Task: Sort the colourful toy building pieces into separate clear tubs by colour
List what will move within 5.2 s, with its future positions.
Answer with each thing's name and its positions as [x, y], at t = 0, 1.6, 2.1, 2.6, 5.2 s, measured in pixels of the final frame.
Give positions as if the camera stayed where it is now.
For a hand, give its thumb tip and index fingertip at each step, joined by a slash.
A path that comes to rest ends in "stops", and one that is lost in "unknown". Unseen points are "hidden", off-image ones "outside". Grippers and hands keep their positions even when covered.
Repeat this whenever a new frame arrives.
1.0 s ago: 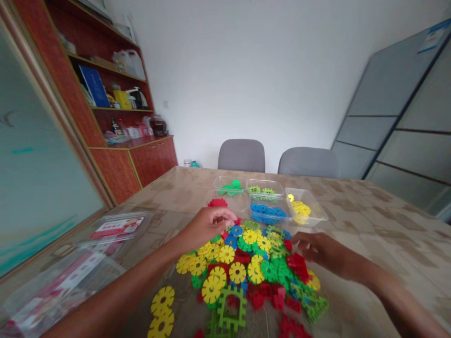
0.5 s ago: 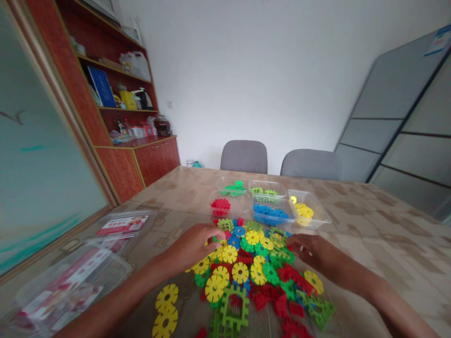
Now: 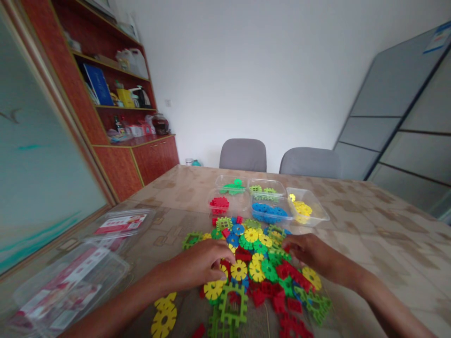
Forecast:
handful of small red pieces: hidden [257, 297] [257, 297] [251, 310] [265, 326]
bunch of red square panels: [293, 275] [283, 278] [285, 289] [284, 296] [287, 291]
left hand: [222, 277]/[234, 269] [220, 272]/[225, 273] [247, 313]/[264, 305] [247, 314]/[248, 317] outside/[268, 314]
right hand: [291, 250]/[289, 260] [291, 289]/[289, 282] [287, 320]/[274, 289] [285, 310]/[275, 298] [295, 291]/[283, 281]

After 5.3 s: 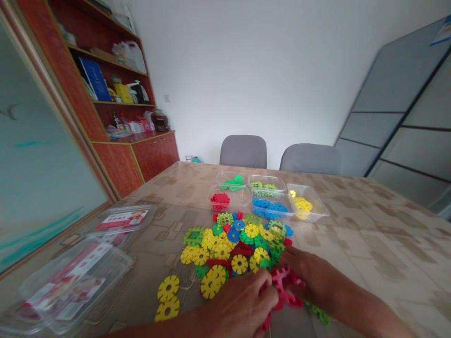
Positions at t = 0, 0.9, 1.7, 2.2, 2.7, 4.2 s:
handful of small red pieces: [266, 321] [231, 202] [233, 203] hidden hidden hidden
bunch of red square panels: [288, 284] [286, 285] [273, 267] [236, 229] [228, 189] [229, 202]
left hand: [264, 329]/[271, 308] [233, 211]/[237, 205] [226, 207]/[231, 208] [239, 238]/[242, 227] [227, 196]/[227, 190] [209, 199]/[214, 196]

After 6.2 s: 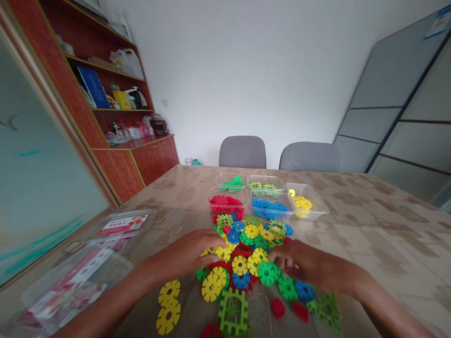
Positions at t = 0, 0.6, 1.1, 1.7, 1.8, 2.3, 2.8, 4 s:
bunch of green flower discs: hidden hidden [257, 243] [257, 243] [254, 244] [248, 253] [245, 244] [258, 294]
left hand: [217, 258]/[226, 249] [232, 259]/[241, 256] [246, 247]/[252, 246] [241, 248]/[247, 247] [243, 246]/[247, 245] [246, 248]/[244, 246] [247, 242]/[248, 242] [258, 302]/[267, 294]
right hand: [289, 270]/[275, 269] [273, 273]/[270, 273] [295, 259]/[284, 253] [292, 267]/[279, 257] [293, 265]/[280, 255] [284, 265]/[266, 246] [279, 238]/[280, 249] [299, 268]/[293, 262]

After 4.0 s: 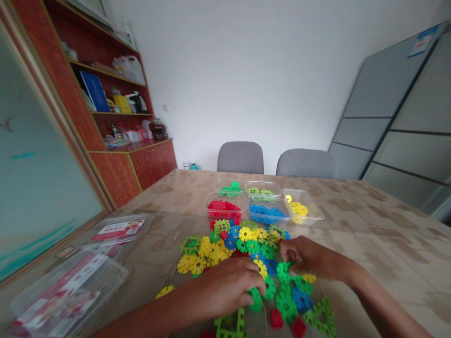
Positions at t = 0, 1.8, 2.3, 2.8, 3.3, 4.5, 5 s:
bunch of green flower discs: [254, 299] [227, 190] stops
bunch of yellow flower discs: hidden [211, 290] [211, 290] [211, 290] [211, 290] [214, 288] [218, 280]
right hand: [294, 274]/[289, 268] [271, 255]/[273, 253] [278, 244]/[276, 249] [281, 252]/[261, 238] [274, 245]/[268, 253] [273, 281]/[265, 277] [304, 259]/[297, 267]

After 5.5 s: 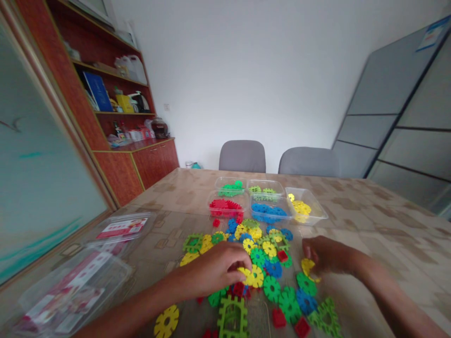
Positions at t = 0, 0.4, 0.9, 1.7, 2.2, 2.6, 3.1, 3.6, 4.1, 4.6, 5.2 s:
bunch of yellow flower discs: [245, 275] [251, 275] [252, 271] [301, 210] stops
yellow flower disc: [310, 269] [303, 268] [262, 277] [303, 209] hidden hidden hidden hidden hidden hidden hidden
bunch of lime green square panels: [193, 243] [193, 243] [193, 243] [193, 243] [195, 242] [196, 241] [214, 252] [230, 261] [232, 264] [232, 262] [235, 269]
lime green square panel: hidden hidden hidden hidden [249, 226] [249, 226] [249, 226] [249, 226] [249, 226] [250, 228] [270, 253]
left hand: [241, 277]/[249, 277] [248, 285]/[249, 276] [248, 279]/[247, 268] [247, 260]/[251, 257] unknown
right hand: [323, 274]/[309, 261] [314, 270]/[303, 262] [263, 288]/[266, 275] [307, 203]/[311, 201] [291, 234]/[288, 232] [278, 253]/[268, 250] [275, 262]/[265, 265] [277, 257]/[271, 263] [272, 247]/[263, 246] [256, 236]/[248, 232] [274, 242]/[268, 241]

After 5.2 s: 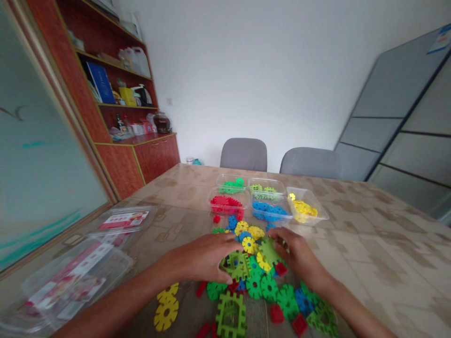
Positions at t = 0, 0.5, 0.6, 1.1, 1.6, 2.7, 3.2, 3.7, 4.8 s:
bunch of lime green square panels: [235, 265] [229, 256] [232, 253] [229, 263] [229, 257] [239, 244] [249, 220] [262, 188] [262, 188]
lime green arch panel: [231, 314] [231, 314] [223, 316] [232, 314] [306, 271] [282, 194] [271, 189] hidden hidden
left hand: [229, 287]/[245, 253] [224, 277]/[236, 244] [229, 274]/[238, 242] [226, 283]/[242, 250] [227, 275]/[242, 248] [238, 256]/[250, 234] [250, 230]/[257, 213] [272, 177]/[271, 173] [232, 202]/[238, 204]
right hand: [274, 240]/[268, 239] [228, 312]/[232, 316] [228, 312]/[235, 319] [242, 324]/[245, 325] [311, 285]/[286, 255] [278, 197]/[276, 190] [280, 187]/[278, 186] [292, 202]/[288, 202] [266, 187]/[266, 184]

